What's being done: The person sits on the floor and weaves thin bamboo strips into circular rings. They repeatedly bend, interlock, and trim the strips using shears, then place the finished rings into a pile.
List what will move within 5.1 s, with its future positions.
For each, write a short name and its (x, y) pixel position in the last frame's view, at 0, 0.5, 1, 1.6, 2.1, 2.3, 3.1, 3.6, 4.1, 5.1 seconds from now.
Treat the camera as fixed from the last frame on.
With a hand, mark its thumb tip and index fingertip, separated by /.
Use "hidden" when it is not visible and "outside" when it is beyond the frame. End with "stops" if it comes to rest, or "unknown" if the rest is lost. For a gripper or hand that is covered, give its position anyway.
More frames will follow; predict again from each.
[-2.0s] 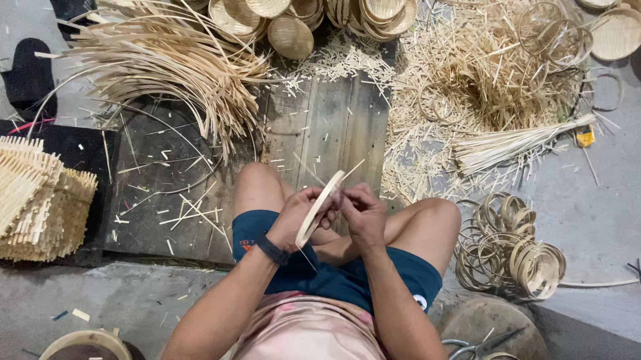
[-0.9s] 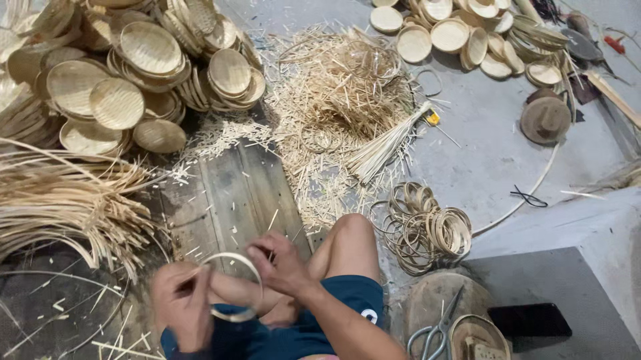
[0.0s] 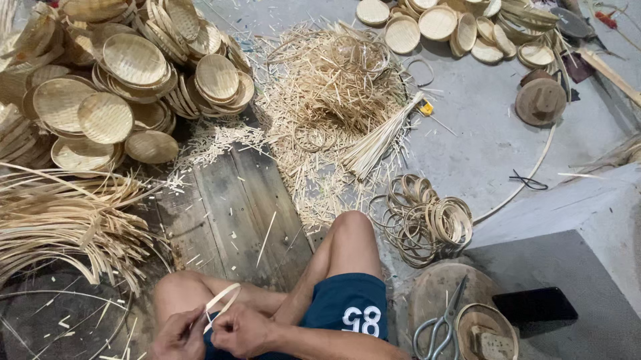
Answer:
bamboo ring: (220, 305) (146, 291) (252, 330) (251, 332) (245, 302) (239, 284) (266, 262) hidden hidden hidden
thin bamboo strip: hidden hidden hidden hidden hidden hidden hidden hidden (240, 252) (219, 332)
left hand: (204, 313)/(198, 306) (177, 311)/(168, 306) (215, 291)/(226, 294) (216, 281)/(226, 310) (210, 278)/(209, 296) (197, 269)/(202, 285) (208, 268)/(207, 264) (84, 234)/(85, 238) (215, 300)/(209, 285) (43, 351)/outside
right hand: (215, 340)/(235, 344) (238, 282)/(246, 296) (228, 306)/(236, 295) (228, 308)/(233, 296) (254, 258)/(258, 271) (271, 245)/(261, 263) (287, 239)/(281, 242) (291, 253)/(287, 255) (252, 287)/(245, 278) (308, 234)/(290, 264)

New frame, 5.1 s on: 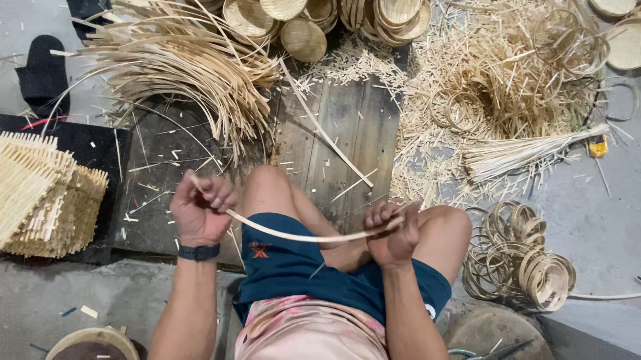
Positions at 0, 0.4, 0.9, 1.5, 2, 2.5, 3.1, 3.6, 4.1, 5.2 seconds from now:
thin bamboo strip: (306, 238) (290, 243) (273, 228) (267, 235) (265, 237) (273, 234) (278, 237) (276, 206) (278, 187) (287, 202)
left hand: (186, 171)/(200, 192) (233, 195)/(228, 218) (244, 200)/(253, 202) (259, 211)/(259, 220) (273, 214)/(265, 225) (270, 224)/(272, 229) (277, 225)/(275, 237) (263, 203)/(275, 206) (267, 194)/(280, 200) (280, 220)/(288, 216)
right hand: (420, 204)/(388, 220) (352, 219)/(353, 232) (311, 184)/(311, 181) (295, 222)/(275, 210) (295, 228)/(266, 219) (289, 228)/(285, 215) (293, 227)/(286, 220) (314, 217)/(315, 214) (317, 205)/(314, 206) (299, 221)/(300, 223)

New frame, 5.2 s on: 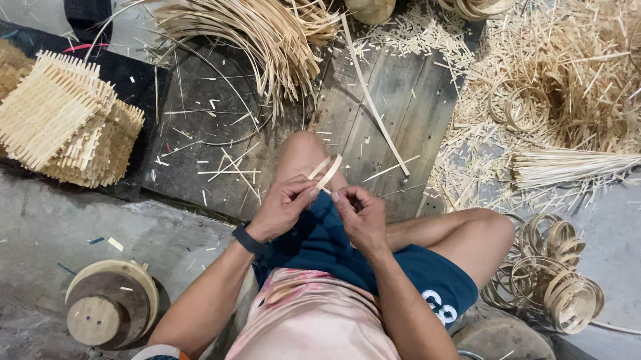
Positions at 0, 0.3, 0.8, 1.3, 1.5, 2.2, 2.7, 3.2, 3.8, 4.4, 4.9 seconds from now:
thin bamboo strip: (325, 174) (328, 175) (327, 178) (350, 191) (371, 211) (350, 170) (380, 195) (340, 163) (311, 183) (344, 235) (324, 178)
left hand: (317, 191)/(324, 188) (318, 192)/(319, 199) (319, 195)/(323, 195) (332, 200)/(335, 209) (348, 221)/(350, 232) (332, 187)/(332, 193) (355, 212)/(363, 224) (343, 198)/(359, 186) (324, 164)/(324, 155) (347, 195)/(350, 190) (349, 187)/(353, 194)
right hand: (335, 196)/(336, 198) (332, 195)/(332, 196) (346, 188)/(347, 175) (358, 202)/(354, 209) (344, 179)/(347, 191) (346, 210)/(345, 205) (389, 179)/(363, 189) (356, 204)/(360, 190) (389, 202)/(393, 191) (358, 184)/(360, 188) (371, 196)/(364, 189)

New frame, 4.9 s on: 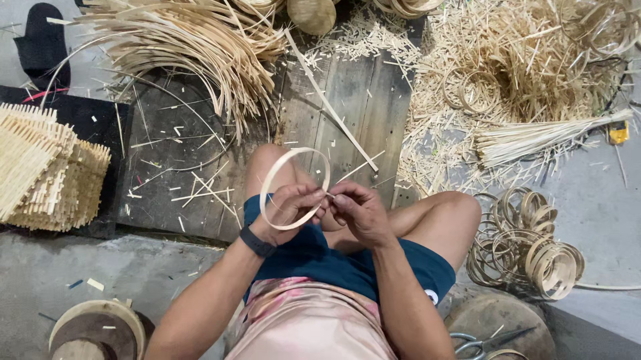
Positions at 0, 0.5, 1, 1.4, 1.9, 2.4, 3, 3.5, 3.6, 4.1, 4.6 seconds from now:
thin bamboo strip: (294, 188) (301, 211) (304, 217) (304, 224) (310, 221) (312, 223) (323, 230) (317, 218) (330, 225) (324, 222) (324, 218)
left hand: (320, 193)/(324, 200) (321, 199)/(324, 200) (316, 190)/(326, 202) (319, 194)/(330, 203) (323, 189)/(333, 194) (325, 195)/(335, 198) (330, 199)/(345, 205) (328, 192)/(336, 198) (333, 192)/(342, 198) (329, 190)/(337, 199) (326, 189)/(334, 200)
right hand: (341, 199)/(334, 194) (335, 201)/(335, 196) (332, 203)/(331, 201) (332, 210)/(332, 207) (340, 207)/(337, 209) (340, 208)/(339, 205) (342, 212)/(342, 212) (343, 207)/(342, 204) (344, 207)/(342, 203) (339, 204)/(340, 202) (342, 200)/(341, 196)

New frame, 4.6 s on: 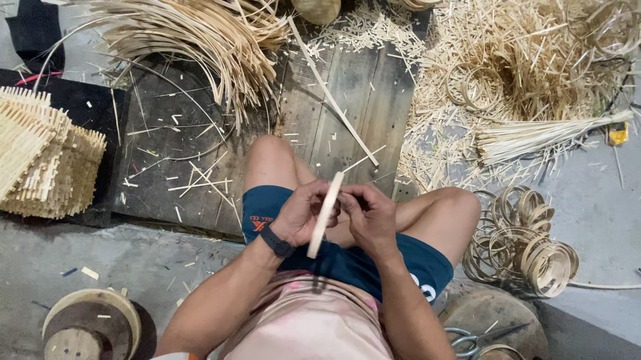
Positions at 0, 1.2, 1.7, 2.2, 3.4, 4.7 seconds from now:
thin bamboo strip: (325, 214) (308, 193) (314, 191) (341, 187) (395, 198) (398, 211)
metal shears: (479, 340) (479, 340) (479, 340) (479, 340) (426, 334) (405, 282)
left hand: (329, 184)/(336, 195) (299, 220)/(300, 207) (302, 215)/(302, 195) (321, 208)/(324, 198) (377, 211)/(378, 207) (382, 221)/(386, 217)
right hand: (345, 196)/(344, 192) (313, 207)/(315, 211) (322, 210)/(317, 214) (328, 210)/(327, 208) (400, 319)/(414, 323) (387, 300)/(408, 297)

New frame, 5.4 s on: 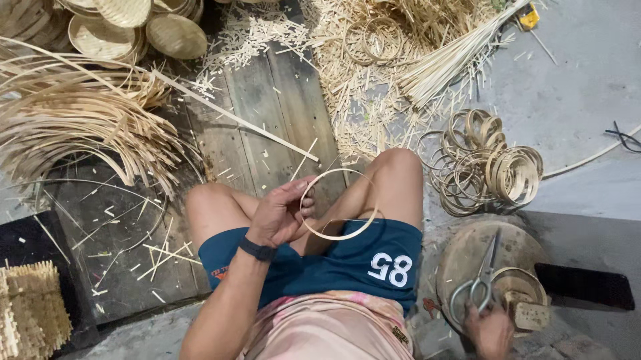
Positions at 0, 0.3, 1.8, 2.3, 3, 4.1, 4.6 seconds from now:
thin bamboo strip: (340, 204) (353, 225) (320, 197) (313, 195) hidden hidden hidden
long bamboo strip: (234, 118) (234, 118) (234, 118) (234, 118) (231, 130) (254, 190) (225, 224)
left hand: (303, 187)/(316, 180) (325, 193)/(336, 192) (290, 159)/(286, 179) (277, 160)/(279, 178) (217, 114)/(214, 109) (114, 187)/(129, 173) (197, 221)/(197, 237)
right hand: (467, 298)/(487, 298) (400, 237)/(420, 218) (352, 170)/(345, 191) (353, 170)/(338, 184) (336, 194)/(335, 186) (375, 148)/(358, 147) (244, 185)/(259, 195)

